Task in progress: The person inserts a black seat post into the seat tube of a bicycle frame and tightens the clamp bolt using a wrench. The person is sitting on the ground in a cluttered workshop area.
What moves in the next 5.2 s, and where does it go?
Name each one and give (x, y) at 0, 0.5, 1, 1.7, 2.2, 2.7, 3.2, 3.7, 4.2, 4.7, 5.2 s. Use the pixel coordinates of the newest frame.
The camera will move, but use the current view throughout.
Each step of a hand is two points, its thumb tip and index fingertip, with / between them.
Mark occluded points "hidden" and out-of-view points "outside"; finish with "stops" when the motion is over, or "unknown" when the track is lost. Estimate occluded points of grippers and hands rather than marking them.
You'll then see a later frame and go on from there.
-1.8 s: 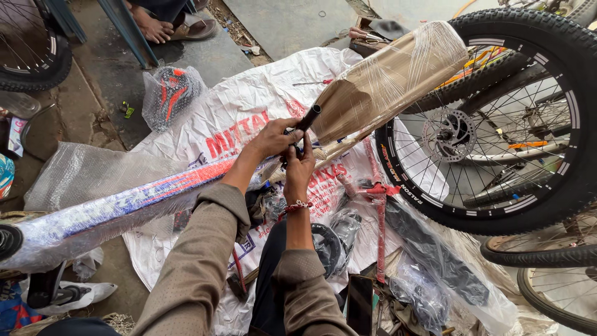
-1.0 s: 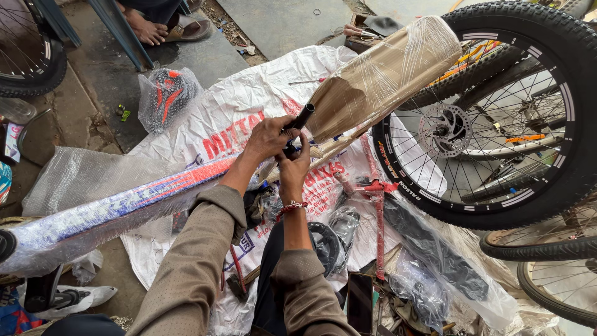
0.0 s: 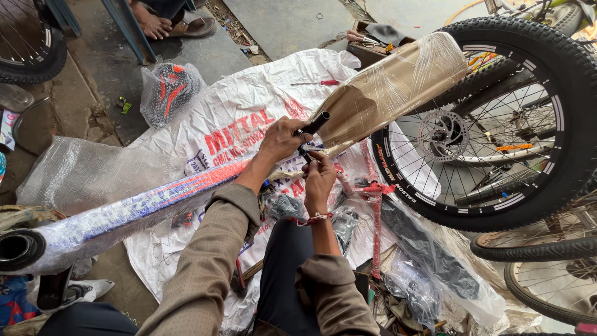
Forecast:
small black clamp bolt lever: (306, 156) (312, 152) (301, 161) (313, 151) (308, 156) (298, 166) (316, 151) (310, 151) (292, 159) (301, 149) (307, 150)
right hand: (314, 159)/(310, 151) (319, 150)/(319, 148) (294, 164)/(295, 159) (319, 150)/(316, 153) (300, 151)/(307, 153) (288, 169)/(293, 166) (317, 144)/(320, 144) (317, 151)/(312, 154) (290, 168)/(285, 175) (287, 165)/(296, 152) (325, 138)/(314, 140)

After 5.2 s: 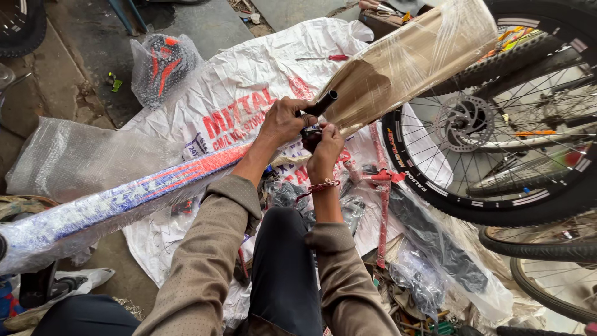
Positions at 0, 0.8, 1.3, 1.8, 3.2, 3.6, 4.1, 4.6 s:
small black clamp bolt lever: (312, 134) (310, 134) (307, 134) (300, 141) (301, 141) (306, 131) (301, 133) (301, 127)
left hand: (315, 119)/(315, 105) (315, 119)/(315, 106) (315, 119)/(315, 106) (313, 119)/(312, 106) (296, 108)/(291, 117) (298, 109)/(293, 118) (303, 90)/(291, 110) (313, 107)/(313, 89)
right hand: (333, 122)/(321, 124) (306, 135)/(317, 127) (305, 134)/(304, 141) (309, 127)/(303, 134) (286, 141)/(309, 134) (292, 148)/(300, 134) (285, 141)/(298, 132) (289, 138)/(296, 128)

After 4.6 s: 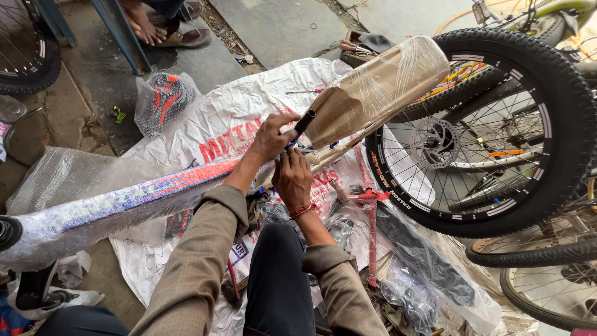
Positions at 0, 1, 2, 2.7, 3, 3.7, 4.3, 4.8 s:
left hand: (299, 131)/(299, 116) (310, 139)/(305, 126) (310, 135)/(305, 126) (304, 139)/(297, 127) (301, 141)/(293, 129) (304, 142)/(295, 131) (307, 141)/(300, 131) (308, 139)/(302, 133)
right hand: (278, 160)/(285, 150) (281, 157)/(289, 155) (286, 165)/(287, 150) (280, 157)/(283, 151) (281, 153)/(287, 152) (275, 163)/(291, 152) (282, 159)/(294, 152) (288, 154)/(296, 158)

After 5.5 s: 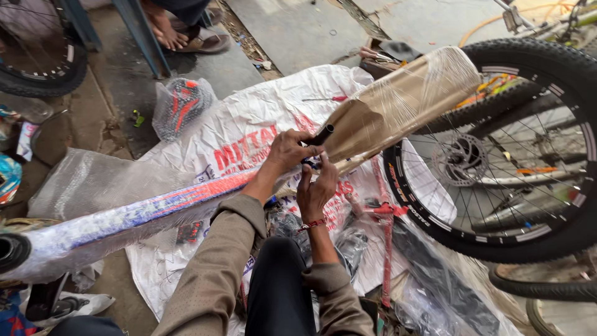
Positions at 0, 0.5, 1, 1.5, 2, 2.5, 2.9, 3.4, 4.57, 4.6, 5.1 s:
small black clamp bolt lever: (312, 164) (311, 164) (310, 159) (308, 157) (307, 162) (312, 168) (313, 168) (309, 172) (300, 183) stops
left hand: (322, 150)/(316, 142) (327, 151)/(321, 142) (327, 149)/(321, 144) (322, 146)/(316, 143) (322, 146)/(315, 147) (327, 151)/(320, 143) (327, 151)/(321, 144) (327, 153)/(321, 145) (329, 148)/(323, 139) (329, 148)/(322, 139) (333, 146)/(310, 150)
right hand: (307, 164)/(320, 159) (315, 175)/(312, 166) (317, 164)/(316, 159) (313, 158)/(314, 158) (310, 161)/(312, 156) (306, 167)/(318, 159) (309, 165)/(319, 162) (309, 168)/(309, 175) (317, 157)/(304, 169) stops

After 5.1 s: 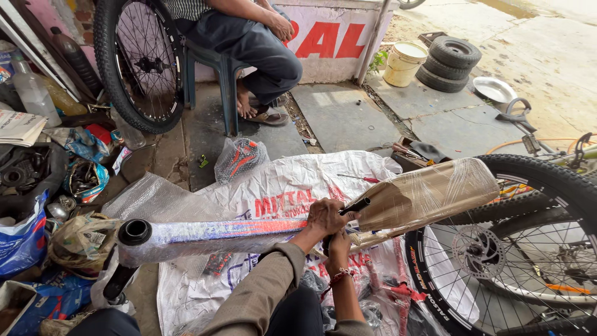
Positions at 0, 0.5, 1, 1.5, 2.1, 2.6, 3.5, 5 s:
small black clamp bolt lever: (327, 242) (330, 240) (340, 227) stops
left hand: (361, 215)/(339, 215) (347, 219)/(344, 215) (285, 224)/(288, 214) (295, 219)/(298, 208) (292, 218)/(296, 208) (288, 223)/(292, 210) (291, 218)/(293, 211) (288, 222)/(309, 204)
right hand: (341, 222)/(332, 230) (345, 218)/(331, 228) (424, 182)/(405, 170) (301, 247)/(298, 247) (249, 302)/(245, 296) (250, 302)/(246, 297) (251, 301)/(246, 299) (248, 294)/(246, 293)

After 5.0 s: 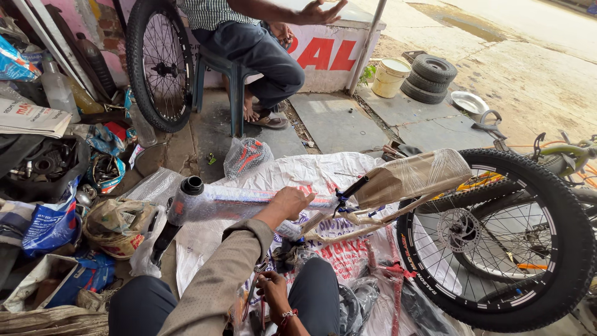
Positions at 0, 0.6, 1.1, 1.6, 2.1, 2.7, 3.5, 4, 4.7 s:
left hand: (295, 209)/(313, 193) (295, 204)/(305, 197) (294, 208)/(305, 202) (291, 208)/(299, 198) (288, 207)/(304, 197) (290, 207)/(309, 198) (288, 210)/(309, 198) (278, 209)/(300, 198) (284, 205)/(290, 197)

